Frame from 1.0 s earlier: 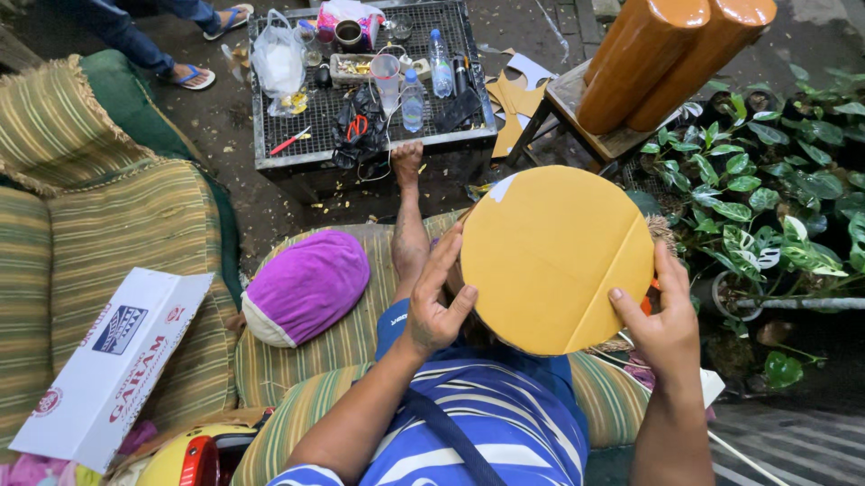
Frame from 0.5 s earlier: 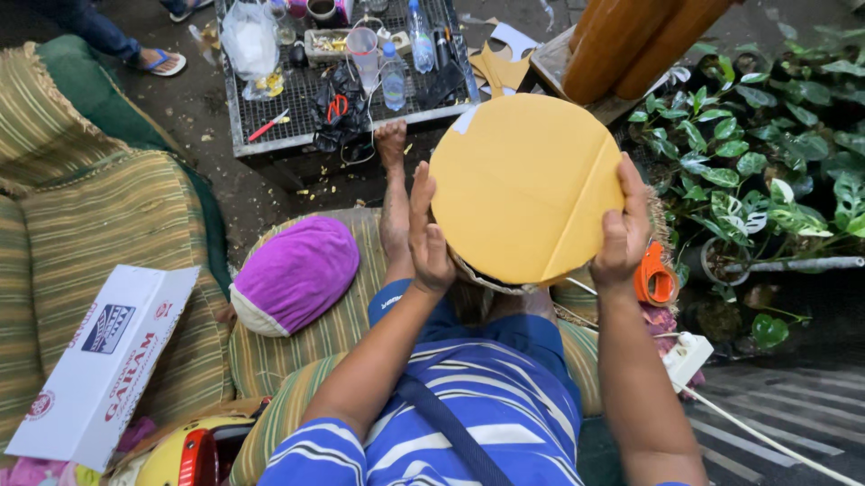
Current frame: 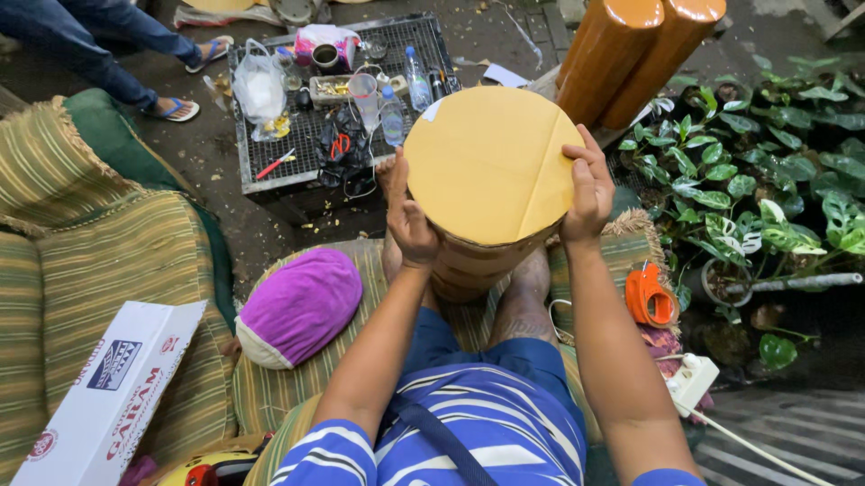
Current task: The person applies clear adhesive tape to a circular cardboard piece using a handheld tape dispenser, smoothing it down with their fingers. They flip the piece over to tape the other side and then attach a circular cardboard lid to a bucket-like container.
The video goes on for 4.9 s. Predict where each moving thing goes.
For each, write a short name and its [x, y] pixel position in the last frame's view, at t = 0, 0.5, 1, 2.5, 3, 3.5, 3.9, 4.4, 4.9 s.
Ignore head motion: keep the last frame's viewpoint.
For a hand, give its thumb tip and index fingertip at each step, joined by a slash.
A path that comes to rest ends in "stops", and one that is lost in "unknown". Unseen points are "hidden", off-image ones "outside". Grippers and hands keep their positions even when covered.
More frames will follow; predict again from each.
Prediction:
cardboard-wrapped cylinder with round yellow lid: [492, 178] [489, 170] [482, 167] [534, 258] [540, 191] [524, 175] [512, 169] [517, 164] [514, 189]
left hand: [408, 202]/[405, 157] [411, 172]/[403, 138] [405, 179]/[395, 136] [475, 326]/[456, 314] [450, 238]/[437, 197] [443, 207]/[430, 160] [438, 194]/[426, 151] [448, 180]/[435, 140] [430, 229]/[417, 186]
right hand: [581, 163]/[565, 150] [588, 142]/[570, 126] [584, 142]/[571, 116] [620, 302]/[631, 276] [623, 205]/[618, 180] [611, 176]/[609, 153] [610, 166]/[606, 144] [617, 155]/[610, 134] [610, 197]/[602, 170]

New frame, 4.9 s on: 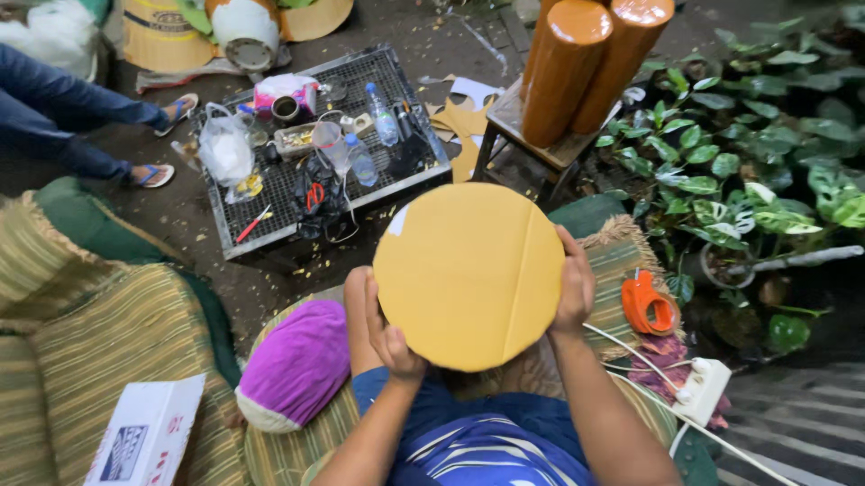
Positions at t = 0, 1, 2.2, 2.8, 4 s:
cardboard-wrapped cylinder with round yellow lid: [469, 277] [468, 286] [454, 289] stops
orange tape dispenser with brown tape: [649, 305] [650, 298] [608, 304] [575, 314] [553, 411]
left hand: [393, 326]/[375, 279] [364, 359]/[343, 303] [563, 370]/[570, 308] [539, 281]/[532, 278] [385, 165]/[382, 168]
right hand: [570, 261]/[559, 230] [621, 268]/[651, 264] [643, 351]/[638, 338] [548, 438]/[625, 360] [543, 481]/[563, 429]

